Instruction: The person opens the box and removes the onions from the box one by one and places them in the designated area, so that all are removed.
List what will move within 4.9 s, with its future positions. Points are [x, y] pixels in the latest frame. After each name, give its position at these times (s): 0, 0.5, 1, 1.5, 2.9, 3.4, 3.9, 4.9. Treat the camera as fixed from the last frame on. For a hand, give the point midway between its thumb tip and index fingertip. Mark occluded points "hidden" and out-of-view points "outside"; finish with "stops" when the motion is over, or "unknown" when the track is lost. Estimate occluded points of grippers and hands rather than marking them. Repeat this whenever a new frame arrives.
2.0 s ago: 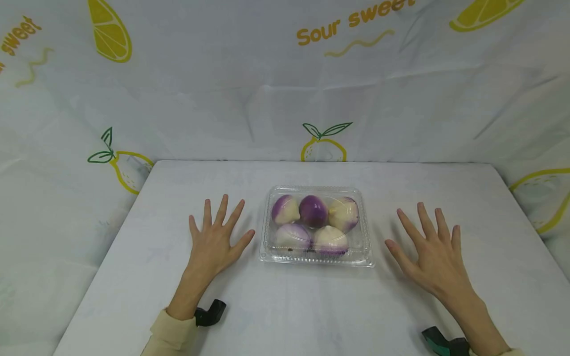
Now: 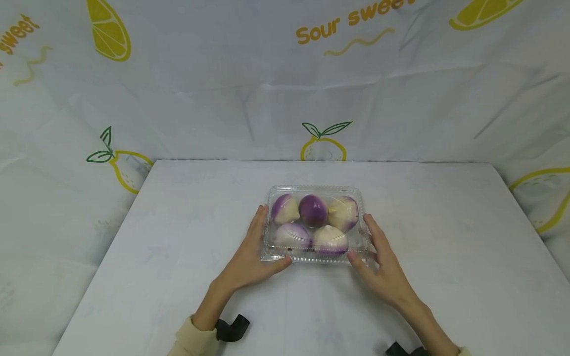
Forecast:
right hand: [365, 235] [358, 238] [353, 245] [353, 244] [359, 241] [366, 241] [366, 243] [361, 246]

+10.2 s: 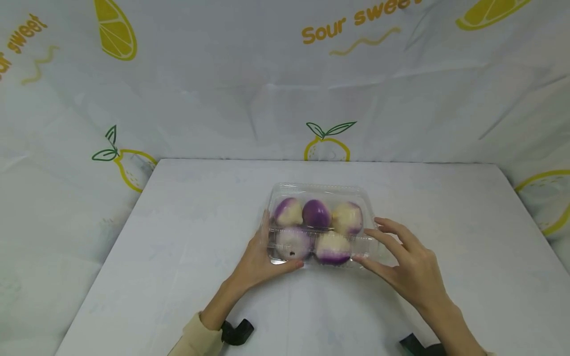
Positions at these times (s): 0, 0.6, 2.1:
clear plastic box lid: [321, 212] [325, 195] [323, 156]
right hand: [370, 248] [380, 201] [381, 157]

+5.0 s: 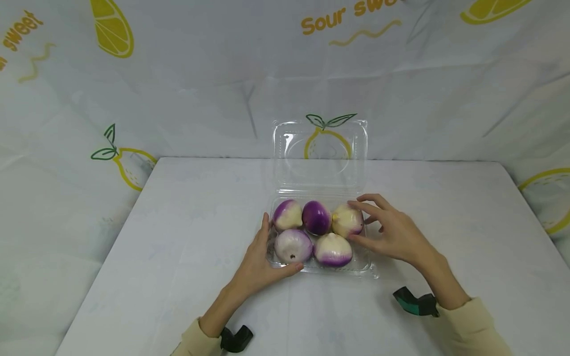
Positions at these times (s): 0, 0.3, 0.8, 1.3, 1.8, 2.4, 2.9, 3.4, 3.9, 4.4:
cream and purple onion: [347, 221] [347, 221] [348, 222] [347, 221] [348, 221] [349, 220] [353, 217] [359, 212] [377, 203] [394, 200]
right hand: [356, 223] [355, 224] [354, 224] [354, 224] [354, 225] [355, 224] [359, 221] [369, 216] [387, 206] [404, 203]

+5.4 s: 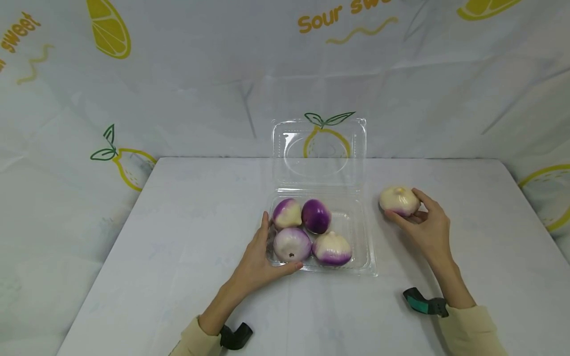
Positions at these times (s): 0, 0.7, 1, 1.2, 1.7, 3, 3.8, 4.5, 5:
right hand: [409, 204] [408, 205] [408, 205] [409, 205] [412, 204] [365, 223] [343, 243] [340, 246] [338, 248]

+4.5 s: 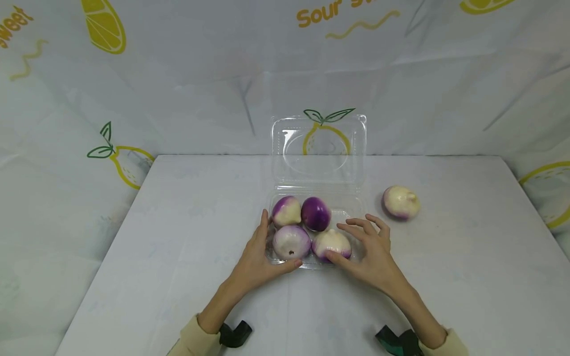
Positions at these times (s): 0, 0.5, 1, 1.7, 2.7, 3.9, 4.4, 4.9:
cream and purple onion: [331, 245] [334, 246] [335, 247] [338, 245] [340, 239] [361, 223] [376, 219] [395, 214]
right hand: [339, 244] [338, 246] [339, 246] [340, 245] [345, 239] [368, 224] [385, 219] [405, 215]

